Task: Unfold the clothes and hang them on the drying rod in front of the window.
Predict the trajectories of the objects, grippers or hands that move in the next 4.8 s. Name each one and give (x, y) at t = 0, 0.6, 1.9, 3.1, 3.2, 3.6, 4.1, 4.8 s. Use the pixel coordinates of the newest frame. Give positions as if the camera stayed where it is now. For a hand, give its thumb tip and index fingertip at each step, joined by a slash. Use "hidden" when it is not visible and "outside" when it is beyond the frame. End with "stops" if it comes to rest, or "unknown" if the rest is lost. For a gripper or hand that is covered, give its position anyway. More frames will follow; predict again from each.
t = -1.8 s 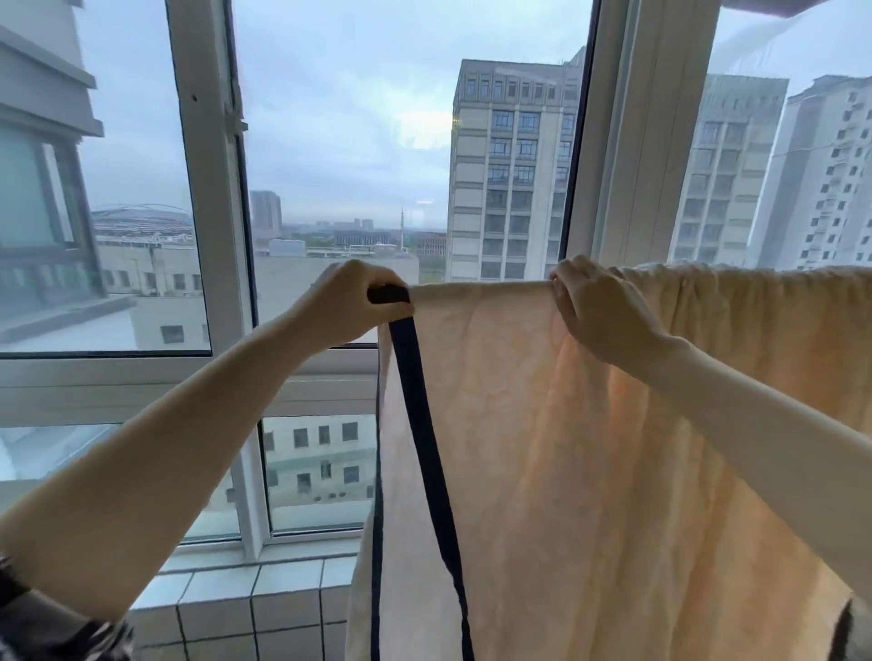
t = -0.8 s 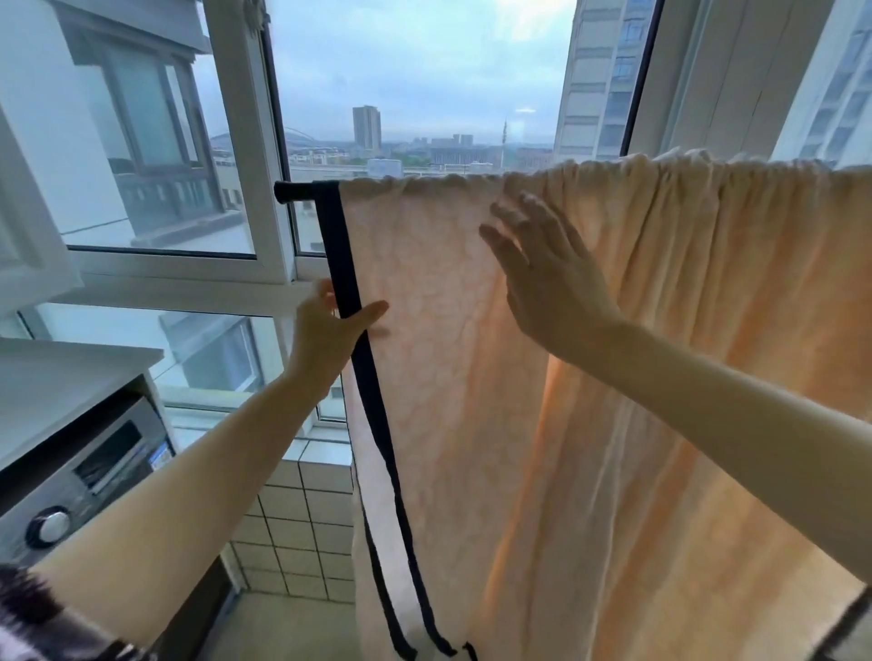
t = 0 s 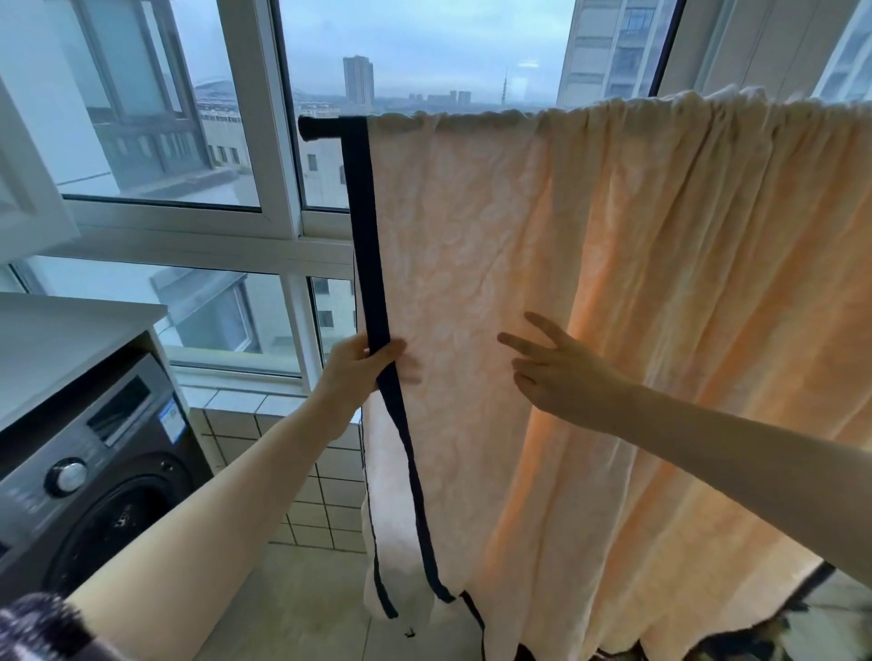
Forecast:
peach blanket with navy trim: (613, 361) (567, 350) (553, 357) (540, 298) (549, 296) (562, 284) (643, 264) (779, 258)
left hand: (404, 345)/(405, 347) (366, 437)/(368, 440) (354, 287)/(345, 285) (338, 118)/(334, 100) (345, 121)/(344, 107) (335, 114)/(342, 109) (542, 88)/(536, 102) (569, 85)/(551, 144)
right hand: (542, 374)/(537, 379) (494, 438)/(487, 442) (438, 260)/(412, 256) (420, 156)/(394, 118) (442, 140)/(421, 104) (508, 105)/(525, 122) (653, 96)/(645, 102) (823, 114)/(822, 130)

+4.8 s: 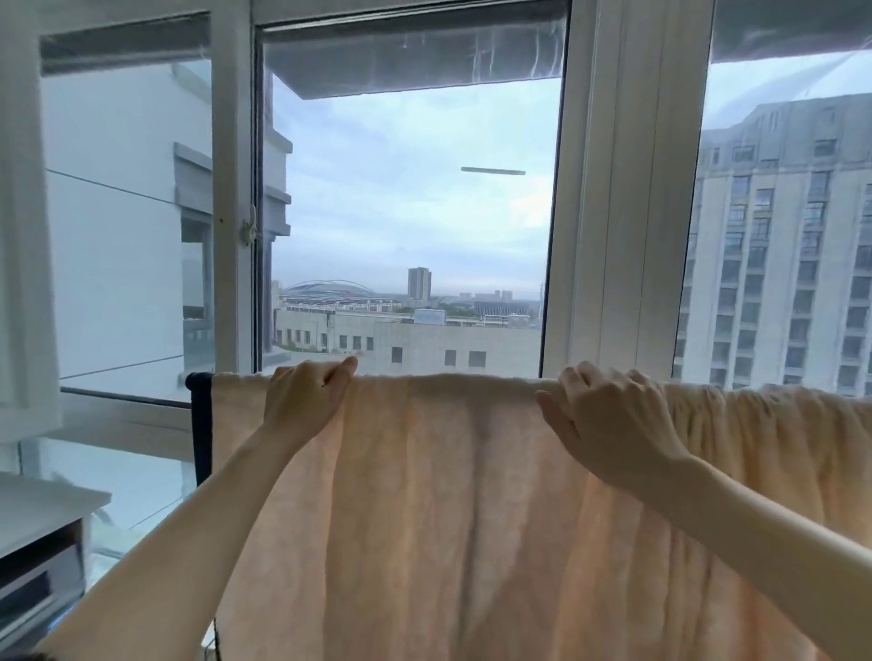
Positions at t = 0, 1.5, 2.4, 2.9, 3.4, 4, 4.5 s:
peach blanket with navy trim: (545, 525) (499, 518) (613, 507) (698, 535) (707, 545) (684, 535) (689, 530)
left hand: (352, 355)/(332, 400) (333, 363)/(304, 408) (594, 379)/(573, 397) (612, 367)/(580, 396) (621, 372)/(566, 408) (578, 367)/(579, 396) (575, 371)/(578, 383)
right hand: (542, 390)/(571, 396) (473, 403)/(505, 395) (678, 404)/(688, 408) (793, 440)/(794, 421) (671, 406)/(659, 347) (767, 414)/(749, 374) (797, 421)/(756, 377)

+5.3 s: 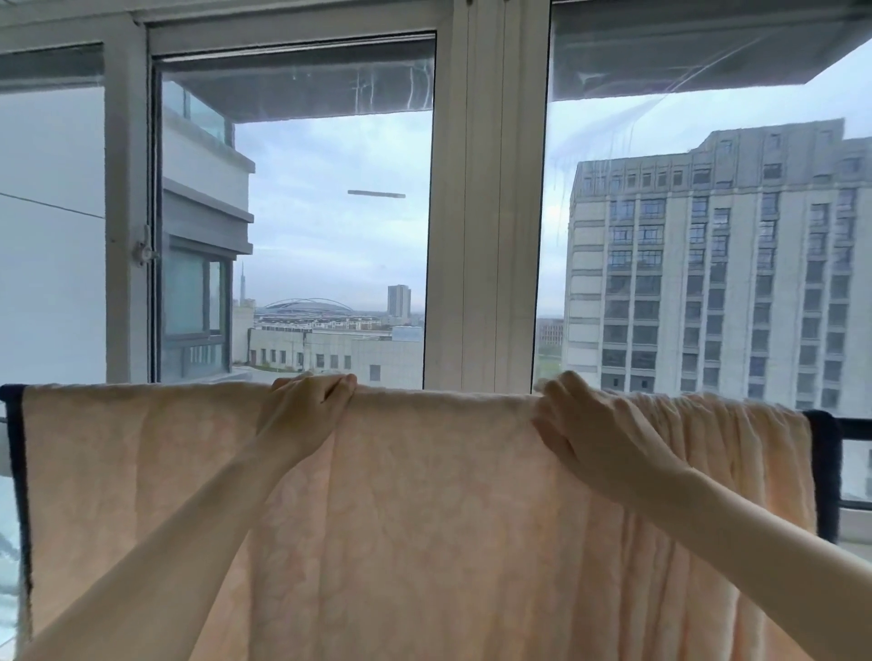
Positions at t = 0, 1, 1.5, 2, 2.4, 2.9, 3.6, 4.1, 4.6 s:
peach blanket with navy trim: (422, 532) (460, 544) (587, 562) (681, 605) (728, 619) (714, 614) (701, 599) (707, 596) (710, 587)
left hand: (346, 373)/(349, 392) (453, 395)/(451, 397) (660, 397)/(661, 403) (644, 386)/(612, 418) (727, 408)/(673, 424) (676, 397)/(669, 419) (711, 411)/(663, 428) (644, 387)/(662, 414) (650, 390)/(631, 419)
right hand: (531, 410)/(540, 395) (586, 403)/(605, 418) (735, 425)/(724, 397) (837, 435)/(848, 425) outside (832, 437)/(841, 429) (747, 460)/(722, 400) outside outside

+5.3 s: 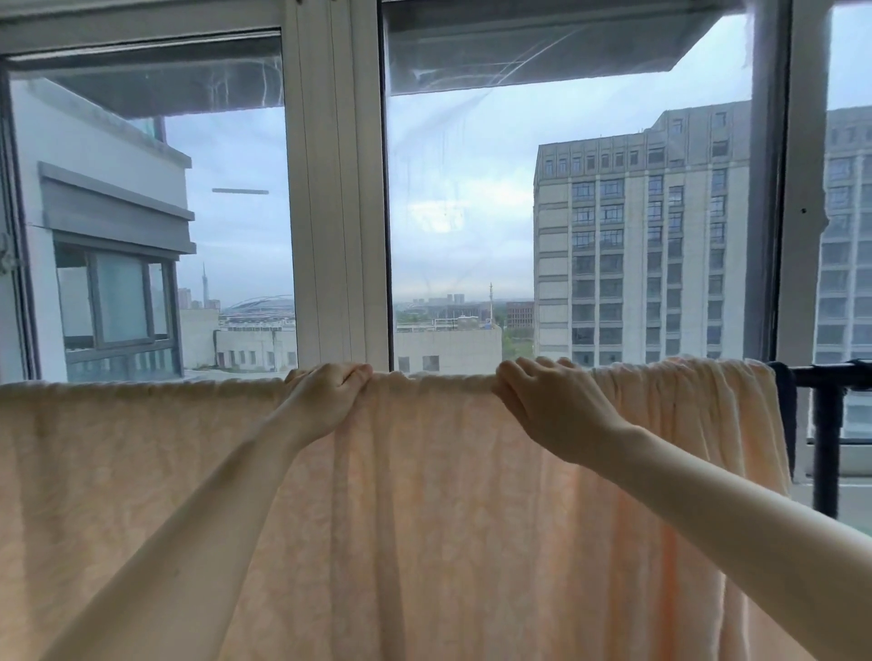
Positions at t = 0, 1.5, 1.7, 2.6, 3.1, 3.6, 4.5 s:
peach blanket with navy trim: (395, 521) (620, 533) (638, 527) (653, 526) (628, 519) (653, 503) outside
left hand: (366, 358)/(371, 377) (656, 367)/(621, 378) (637, 362)/(613, 370) (623, 356)/(596, 372) (639, 361)/(598, 371) (614, 360)/(604, 390) outside
right hand: (496, 380)/(508, 386) (761, 397)/(731, 360) (805, 394)/(776, 368) (864, 354)/outside (826, 332)/(835, 359) outside outside

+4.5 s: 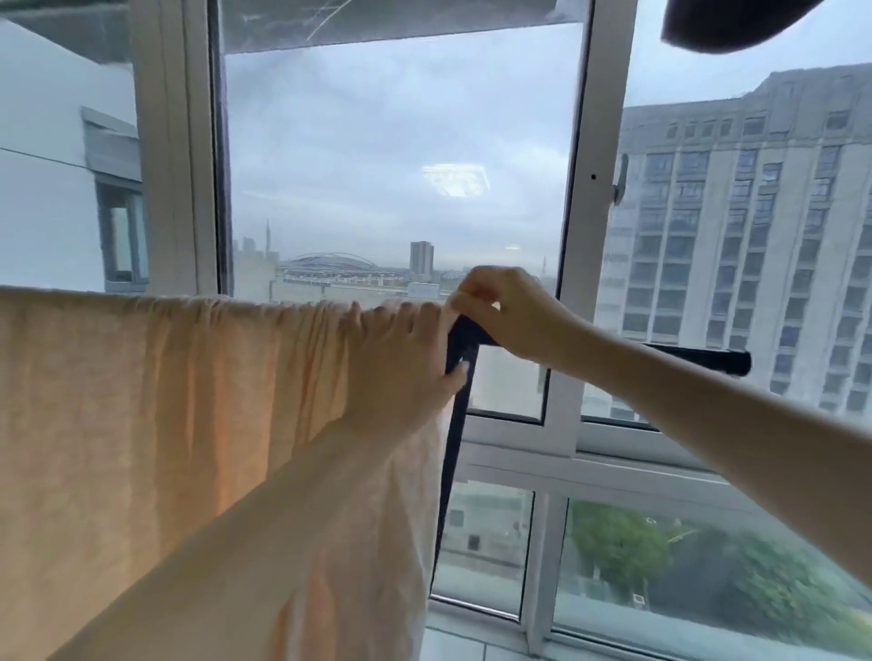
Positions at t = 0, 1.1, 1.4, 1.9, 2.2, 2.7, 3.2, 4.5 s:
peach blanket with navy trim: (238, 463) (278, 457) (344, 477) (467, 573) (443, 602) (436, 616) (422, 600) (399, 649)
left hand: (465, 359)/(440, 326) (476, 359)/(483, 329) (468, 383)/(494, 355) (493, 460)/(528, 441) (476, 520)/(501, 505) (487, 569)/(482, 554) outside outside
right hand: (450, 293)/(450, 307) (526, 321)/(522, 319) (572, 335)/(563, 329) (602, 403)/(573, 415) (567, 442)/(571, 449) (561, 538)/(557, 564) (547, 524)/(583, 542) (526, 577)/(561, 602)

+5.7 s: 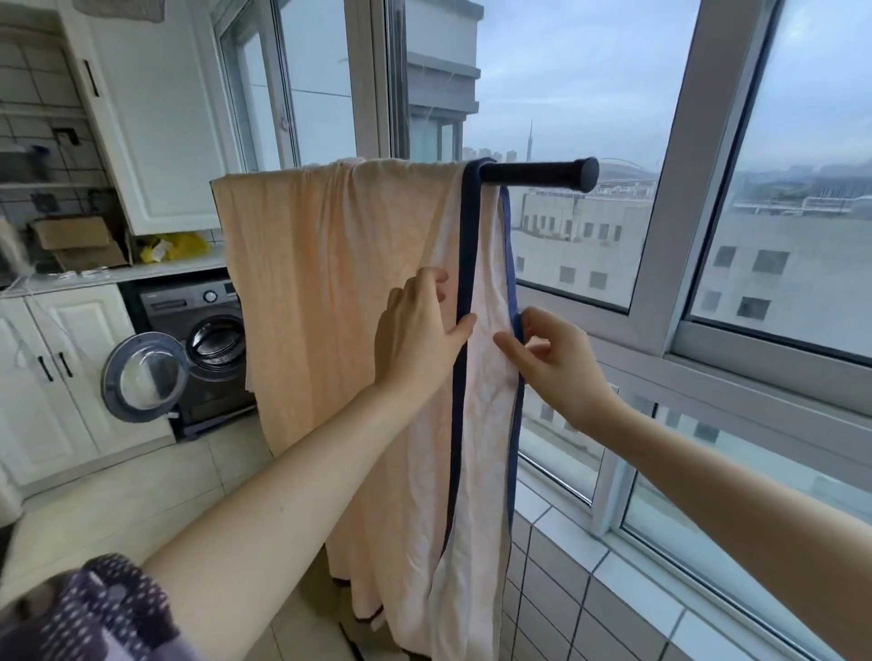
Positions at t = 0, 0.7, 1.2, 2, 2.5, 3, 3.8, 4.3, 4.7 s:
peach blanket with navy trim: (361, 361) (369, 339) (390, 321) (373, 313) (347, 272) (323, 255) (330, 261) (316, 257) (317, 261)
left hand: (474, 310)/(445, 275) (472, 267)/(468, 244) (520, 201)/(519, 204) (428, 196)/(441, 165) (369, 166)/(386, 158) (326, 165)/(348, 164) (323, 172)/(338, 184) (318, 172)/(331, 185) (319, 163)/(338, 152)
right hand: (498, 331)/(505, 345) (517, 257)/(512, 265) (607, 180)/(603, 225) (516, 131)/(524, 164) (414, 169)/(443, 169) (340, 171)/(355, 150) (390, 173)/(411, 173) (425, 148)/(420, 183) (374, 165)/(391, 140)

